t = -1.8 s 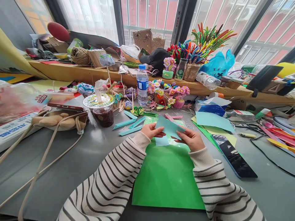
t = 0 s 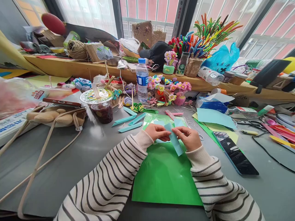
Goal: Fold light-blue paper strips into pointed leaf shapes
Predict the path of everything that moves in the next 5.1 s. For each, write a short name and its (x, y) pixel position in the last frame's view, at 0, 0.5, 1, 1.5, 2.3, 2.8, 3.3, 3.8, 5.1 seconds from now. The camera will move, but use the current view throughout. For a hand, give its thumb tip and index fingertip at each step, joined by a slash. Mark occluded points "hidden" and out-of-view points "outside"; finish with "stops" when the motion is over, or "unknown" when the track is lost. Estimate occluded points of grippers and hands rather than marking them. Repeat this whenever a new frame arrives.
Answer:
light-blue paper strip: (174, 139) (174, 140) (174, 143) (174, 143) (174, 143) (174, 141) (172, 136) (172, 136) (170, 132)
left hand: (173, 134)/(170, 136) (173, 133)/(168, 136) (174, 135)/(170, 138) (174, 135)/(170, 139) (174, 135)/(170, 138) (172, 132)/(170, 136) (170, 129)/(168, 133) (171, 130)/(168, 133) (168, 126)/(166, 130)
right hand: (173, 130)/(172, 131) (173, 131)/(171, 133) (171, 130)/(170, 132) (171, 130)/(171, 132) (171, 130)/(171, 132) (171, 131)/(171, 132) (169, 133)/(170, 135) (169, 133)/(171, 136) (169, 134)/(172, 138)

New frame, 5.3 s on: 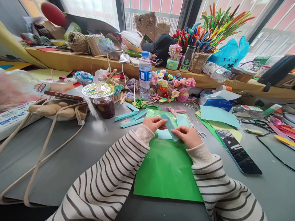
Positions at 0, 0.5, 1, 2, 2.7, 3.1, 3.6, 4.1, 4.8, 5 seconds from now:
light-blue paper strip: (170, 127) (169, 125) (170, 123) (172, 139) (173, 137) (171, 131) (172, 131) (170, 127) stops
left hand: (170, 121)/(167, 124) (167, 119)/(166, 122) (168, 119)/(166, 121) (173, 129)/(172, 130) (174, 131)/(171, 133) (172, 126)/(168, 128) (172, 125)/(169, 128) (170, 121)/(166, 124) stops
right hand: (171, 131)/(174, 134) (172, 130)/(174, 133) (176, 128)/(176, 127) (178, 130)/(173, 126) (174, 126)/(176, 129) (170, 131)/(172, 132) (170, 130)/(174, 135) (169, 132)/(172, 135) (173, 128)/(173, 132) (175, 126)/(175, 130)

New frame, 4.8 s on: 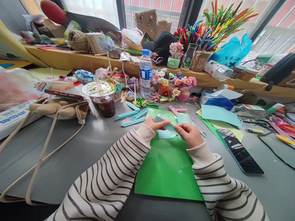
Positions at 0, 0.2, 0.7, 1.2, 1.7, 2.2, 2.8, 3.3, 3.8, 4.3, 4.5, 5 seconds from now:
light-blue paper strip: (168, 126) (169, 125) (171, 130) (173, 132) (174, 134) (172, 129) (168, 124) (166, 120) (164, 118) (169, 124) (170, 123) (174, 123)
left hand: (171, 122)/(168, 123) (171, 121)/(167, 123) (172, 124)/(168, 126) (172, 124)/(169, 125) (172, 125)/(170, 126) (169, 120)/(166, 121) (171, 122)/(168, 124) (168, 118)/(165, 119) (164, 115)/(161, 118) (172, 123)/(168, 125) (172, 123)/(168, 124) (174, 127)/(169, 129)

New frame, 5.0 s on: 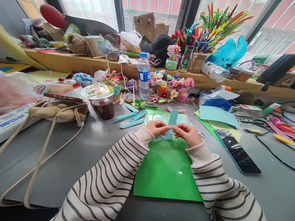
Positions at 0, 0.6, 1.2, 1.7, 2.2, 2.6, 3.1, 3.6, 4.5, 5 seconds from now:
light-blue paper strip: (172, 124) (170, 125) (173, 128) (174, 127) (172, 125) (172, 129) (170, 125) (170, 131) (170, 132) (167, 140)
left hand: (172, 128)/(168, 130) (174, 132)/(172, 138) (175, 135)/(173, 142) (175, 134)/(172, 142) (175, 134)/(174, 139) (173, 129)/(177, 132) (174, 129)/(171, 129) (174, 131)/(173, 136) (173, 127)/(172, 131) (170, 126)/(168, 128)
right hand: (173, 128)/(174, 130) (173, 127)/(173, 126) (182, 121)/(181, 120) (183, 120)/(183, 119) (185, 120)/(184, 119) (177, 125)/(174, 124) (176, 125)/(175, 128) (175, 125)/(177, 131) (175, 125)/(176, 132) (171, 130)/(172, 138)

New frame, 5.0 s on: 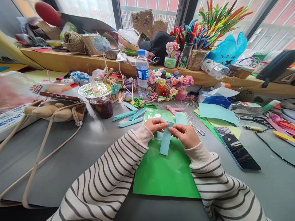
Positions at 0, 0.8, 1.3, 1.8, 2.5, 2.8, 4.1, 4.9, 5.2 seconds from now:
light-blue paper strip: (166, 138) (166, 139) (166, 138) (168, 135) (168, 136) (168, 136) (166, 142) (176, 123) (176, 123)
left hand: (170, 125)/(167, 126) (170, 124)/(168, 126) (171, 126)/(168, 126) (172, 127)/(168, 128) (173, 129)/(165, 131) (172, 127)/(167, 131) (165, 120)/(161, 133) (175, 132)/(168, 133) (174, 133)/(168, 134)
right hand: (170, 129)/(172, 136) (169, 129)/(171, 136) (170, 128)/(172, 135) (172, 125)/(175, 133) (172, 125)/(175, 134) (172, 125)/(175, 134) (166, 135)/(173, 143) (177, 121)/(179, 130) (174, 125)/(174, 126)

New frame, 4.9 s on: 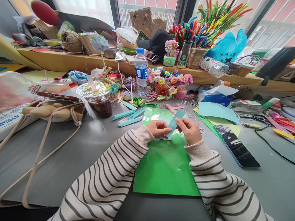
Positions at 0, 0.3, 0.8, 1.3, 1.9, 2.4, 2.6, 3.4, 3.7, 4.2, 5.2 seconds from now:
light-blue paper strip: (175, 122) (176, 122) (177, 122) (175, 124) (163, 115) (163, 118) (163, 117) (162, 117) (164, 119) stops
left hand: (174, 131)/(167, 132) (174, 132)/(168, 132) (175, 131)/(167, 133) (171, 127)/(165, 129) (169, 120)/(166, 122) (171, 126)/(167, 127) (170, 125)/(167, 126) (171, 125)/(168, 128) (168, 121)/(170, 119) (169, 122)/(169, 122) (169, 122)/(170, 122)
right hand: (176, 120)/(178, 129) (173, 123)/(174, 125) (175, 121)/(173, 120) (187, 115)/(185, 113) (173, 123)/(174, 124) (172, 124)/(172, 125) (172, 125)/(171, 124) (172, 125)/(172, 126) (171, 126)/(172, 132) (167, 130)/(166, 128) (166, 131)/(165, 129)

